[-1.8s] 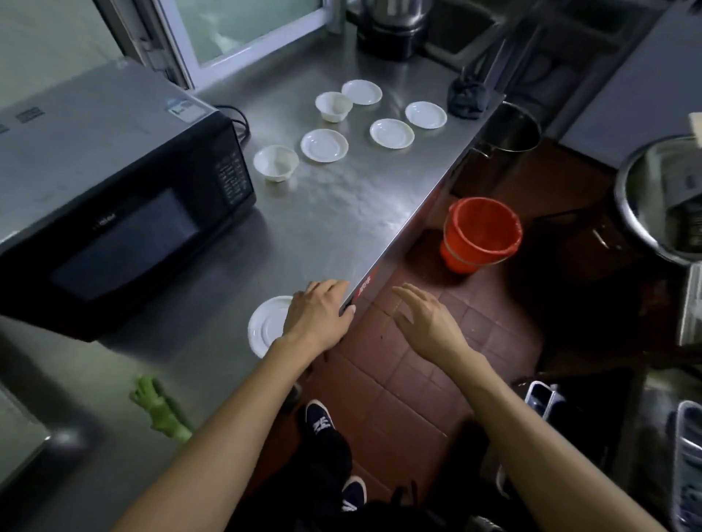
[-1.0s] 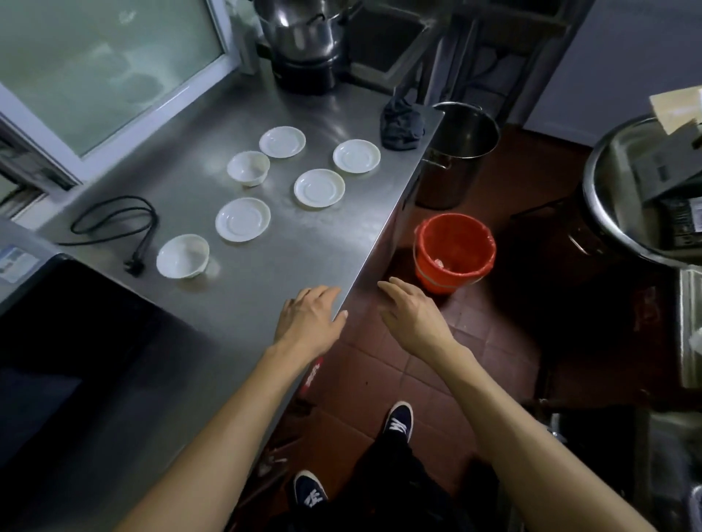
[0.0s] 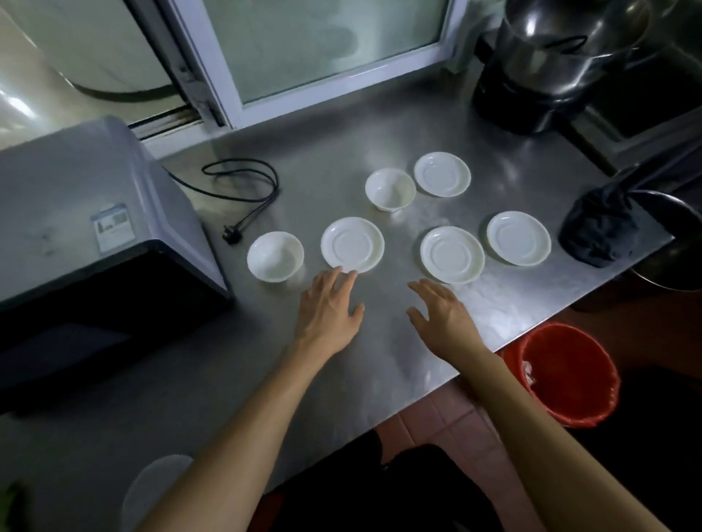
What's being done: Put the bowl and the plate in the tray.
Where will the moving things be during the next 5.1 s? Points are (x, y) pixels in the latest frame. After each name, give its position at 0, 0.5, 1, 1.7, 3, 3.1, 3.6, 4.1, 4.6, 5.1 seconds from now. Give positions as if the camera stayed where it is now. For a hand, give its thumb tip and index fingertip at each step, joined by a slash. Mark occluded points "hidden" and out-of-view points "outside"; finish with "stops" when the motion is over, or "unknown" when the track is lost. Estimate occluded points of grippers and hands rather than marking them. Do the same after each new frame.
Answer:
small white bowl: (275, 257) (275, 257) (284, 248) (329, 229) (160, 492) outside outside outside outside outside
small white bowl: (391, 190) (391, 190) (391, 190) (384, 190) (227, 388) (191, 450) outside outside outside outside
left hand: (360, 306)/(351, 273) (309, 260)/(285, 233) (312, 248)/(284, 223) (359, 232)/(334, 203) (209, 471)/(145, 454) outside/(100, 530) outside outside outside outside
right hand: (409, 309)/(412, 281) (370, 265)/(365, 241) (377, 228)/(371, 206) (372, 208)/(370, 173) (229, 440)/(187, 384) (196, 508)/(146, 450) outside outside outside outside

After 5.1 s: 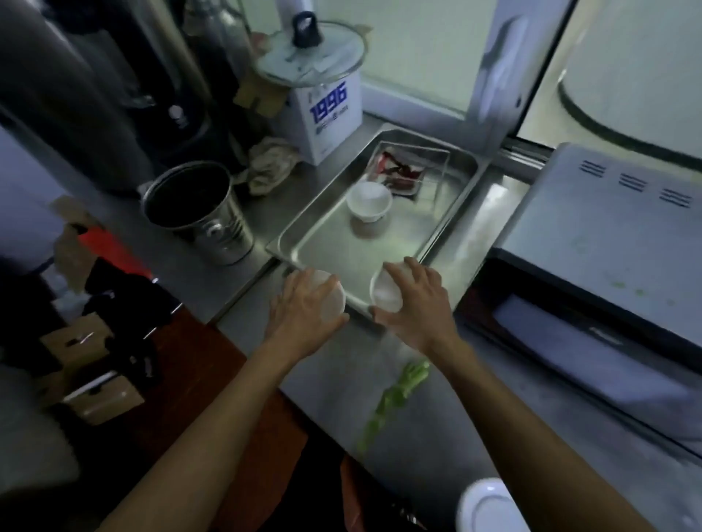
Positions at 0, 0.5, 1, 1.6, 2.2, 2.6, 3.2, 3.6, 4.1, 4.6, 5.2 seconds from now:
small white bowl: (319, 296) (344, 202) (370, 189) (372, 197) hidden hidden hidden hidden hidden hidden hidden
small white bowl: (395, 290) (393, 233) (400, 219) (399, 213) (367, 190) (365, 198) (366, 199) (366, 199) (366, 199) (366, 199) hidden
small white plate: (497, 518) (497, 518) (497, 518) (497, 518) (497, 518) (497, 518) (497, 518) (497, 518) (497, 518) (497, 518) (504, 531)
left hand: (346, 316)/(333, 277) (364, 215)/(359, 187) (384, 204)/(387, 176) (383, 217)/(387, 188) (338, 192)/(341, 180) (337, 200)/(340, 186) (344, 202)/(348, 186) (365, 239)/(374, 220) (401, 358)/(420, 331) outside/(510, 528) outside
right hand: (371, 312)/(388, 263) (363, 240)/(390, 209) (370, 223)/(399, 194) (371, 213)/(399, 190) (346, 196)/(367, 171) (341, 200)/(359, 187) (360, 206)/(378, 189) (390, 252)/(407, 237) (438, 394)/(468, 378) outside outside

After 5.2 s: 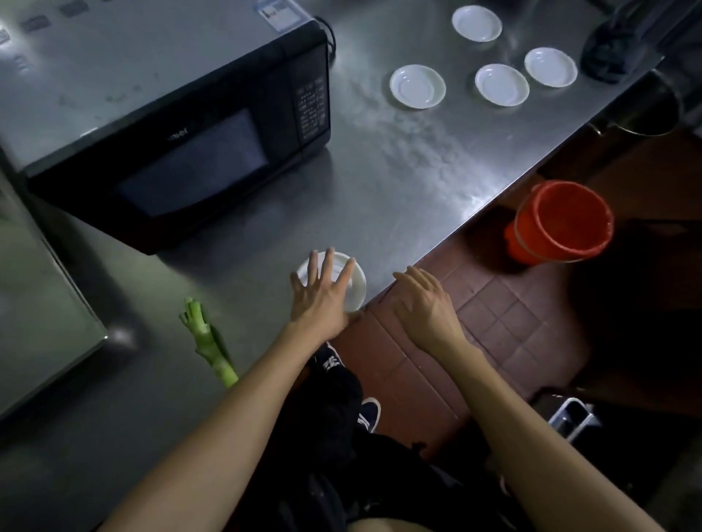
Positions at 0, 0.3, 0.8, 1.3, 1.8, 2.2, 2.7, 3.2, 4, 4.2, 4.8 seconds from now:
small white plate: (331, 284) (334, 281) (342, 230) (374, 162) (380, 122) (373, 119) (372, 127) (357, 165) (236, 426) (201, 459) (48, 457)
small white plate: (418, 87) (418, 87) (418, 87) (418, 87) (418, 87) (410, 85) (410, 90) (411, 138) (279, 304) (237, 343) (91, 326)
left hand: (355, 313)/(349, 259) (362, 307)/(349, 251) (372, 251)/(358, 198) (411, 174)/(387, 131) (416, 128)/(387, 94) (410, 121)/(378, 93) (408, 128)/(373, 98) (397, 168)/(356, 135) (290, 398)/(209, 391) (254, 426)/(169, 433) (112, 415)/outside
right hand: (399, 301)/(398, 276) (381, 273)/(381, 249) (389, 223)/(389, 201) (422, 143)/(420, 122) (410, 108)/(410, 74) (395, 104)/(392, 66) (395, 110)/(392, 74) (397, 162)/(388, 124) (289, 354)/(241, 302) (252, 393)/(193, 343) (105, 381)/(40, 326)

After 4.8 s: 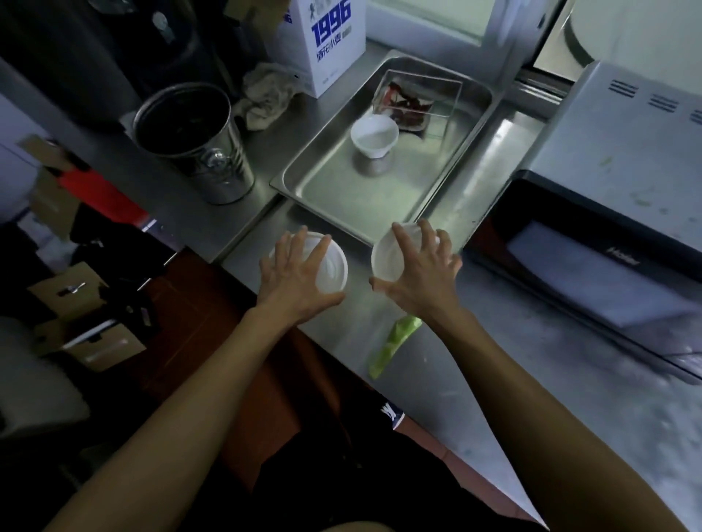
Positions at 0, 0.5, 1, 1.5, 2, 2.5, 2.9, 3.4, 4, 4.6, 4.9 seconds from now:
small white plate: (310, 267) (312, 197) (320, 168) (324, 166) (349, 177) (378, 199) (378, 201) (372, 202) (372, 202) (372, 202) hidden
small white plate: (408, 257) (399, 200) (379, 186) (372, 195) (370, 189) hidden hidden hidden hidden hidden hidden
left hand: (345, 295)/(325, 233) (338, 223)/(326, 172) (337, 193)/(342, 148) (339, 194)/(345, 151) (360, 206)/(373, 162) (387, 226)/(403, 187) (389, 227)/(401, 191) (400, 232)/(408, 200) (418, 293)/(431, 268) (553, 476)/(590, 452) outside
right hand: (369, 282)/(397, 224) (363, 221)/(391, 174) (347, 200)/(379, 164) (338, 201)/(374, 176) (379, 197)/(397, 175) (405, 221)/(419, 202) (409, 236)/(426, 217) (426, 246)/(444, 222) (455, 338)/(487, 314) outside outside

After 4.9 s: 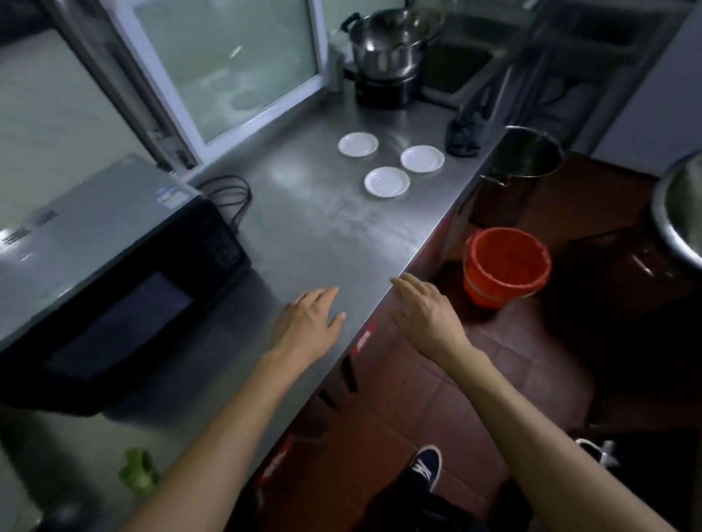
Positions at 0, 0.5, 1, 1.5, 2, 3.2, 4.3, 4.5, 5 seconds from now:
small white plate: (386, 182) (386, 182) (386, 182) (386, 182) (386, 182) (376, 188) (321, 369) (317, 432) outside
small white plate: (422, 159) (422, 159) (422, 159) (422, 159) (422, 159) (404, 159) (335, 280) (322, 327) (249, 416)
left hand: (341, 309)/(332, 283) (433, 262)/(424, 242) (430, 215)/(422, 205) (393, 190)/(385, 179) (409, 182)/(391, 161) (404, 183)/(377, 166) (355, 338)/(299, 341) (349, 387)/(286, 405) (301, 481)/outside
right hand: (398, 314)/(395, 282) (477, 269)/(480, 241) (465, 225)/(466, 205) (424, 179)/(424, 164) (420, 171)/(413, 153) (403, 175)/(388, 154) (357, 309)/(308, 287) (350, 357)/(290, 341) (288, 447)/(211, 447)

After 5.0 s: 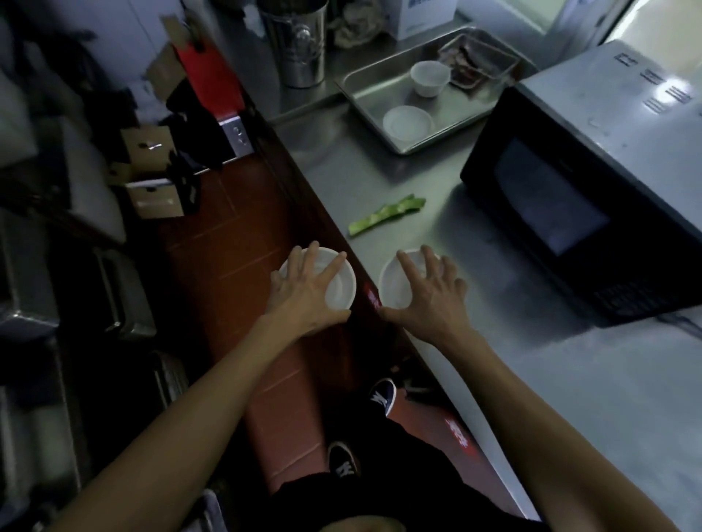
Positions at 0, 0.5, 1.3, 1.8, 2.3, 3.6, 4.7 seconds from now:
small white plate: (318, 282) (299, 235) (266, 149) (321, 117) (360, 101) (412, 130) hidden
small white plate: (417, 284) (387, 222) (348, 145) (397, 130) (418, 124) (429, 139) (408, 118)
left hand: (351, 314)/(343, 250) (331, 258)/(317, 202) (285, 167)/(283, 122) (332, 139)/(345, 94) (368, 122)/(383, 82) (409, 141)/(435, 119) (383, 89)/(391, 83)
right hand: (379, 311)/(403, 251) (356, 247)/(375, 196) (316, 163)/(349, 125) (364, 136)/(404, 112) (384, 131)/(425, 106) (398, 129)/(445, 122) (381, 117)/(415, 102)

